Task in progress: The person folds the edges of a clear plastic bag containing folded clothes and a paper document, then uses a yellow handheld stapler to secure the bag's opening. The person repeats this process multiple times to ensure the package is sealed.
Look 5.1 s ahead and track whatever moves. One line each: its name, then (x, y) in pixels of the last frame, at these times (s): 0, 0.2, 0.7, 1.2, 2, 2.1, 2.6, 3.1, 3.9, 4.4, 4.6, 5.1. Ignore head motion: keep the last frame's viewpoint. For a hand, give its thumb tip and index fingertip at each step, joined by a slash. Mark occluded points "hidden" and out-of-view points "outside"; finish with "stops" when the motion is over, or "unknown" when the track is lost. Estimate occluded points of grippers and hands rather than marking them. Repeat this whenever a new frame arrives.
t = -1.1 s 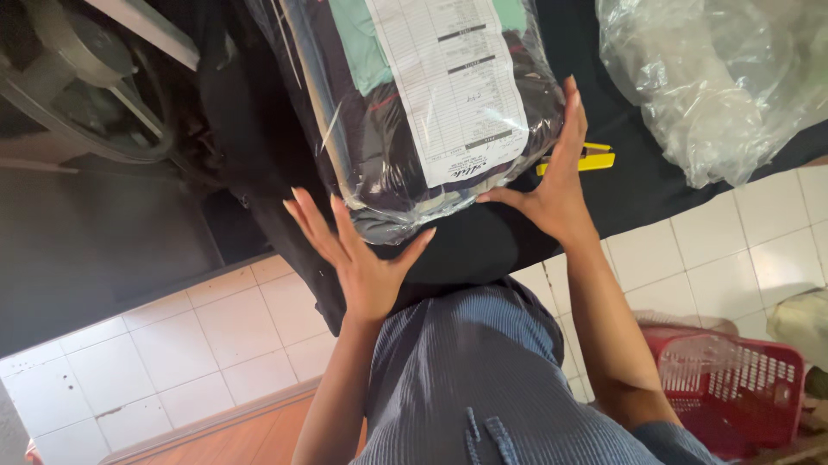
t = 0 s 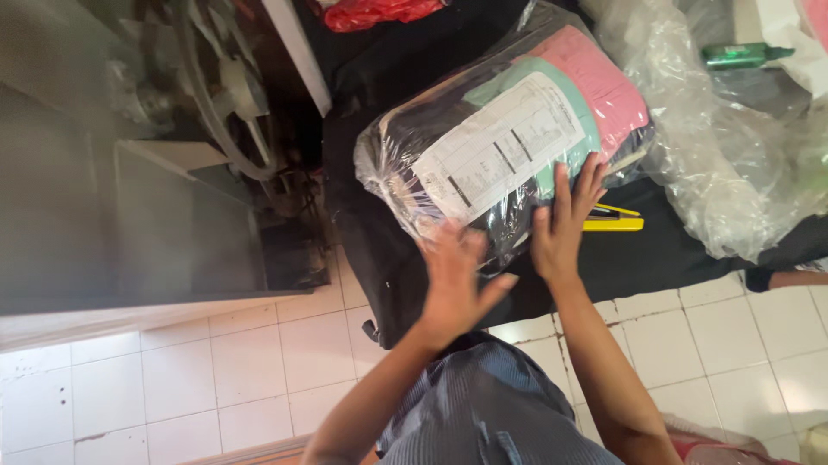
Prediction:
clear plastic bag of folded clothes with paper slip: (507, 139) (502, 139) (477, 140) (456, 180) (502, 98) (510, 92) (528, 92) (544, 100) stops
left hand: (513, 278)/(474, 229) (524, 253)/(547, 231) (405, 220)/(419, 195) (465, 230)/(400, 206) (395, 202)/(389, 169) (406, 243)/(385, 196) (416, 251)/(414, 236) (460, 255)/(444, 240) (477, 263)/(465, 236) (461, 237)/(468, 236) (465, 235)/(470, 234) (469, 237)/(475, 234)
right hand: (547, 205)/(573, 162) (540, 209)/(554, 161) (572, 177)/(596, 138) (575, 131)/(558, 128) (549, 244)/(586, 217) (546, 253)/(555, 241) (442, 240)/(440, 213) (471, 248)/(471, 229) (478, 237)/(476, 230) (483, 243)/(477, 233) (493, 237)/(486, 232) (493, 238)/(489, 232)

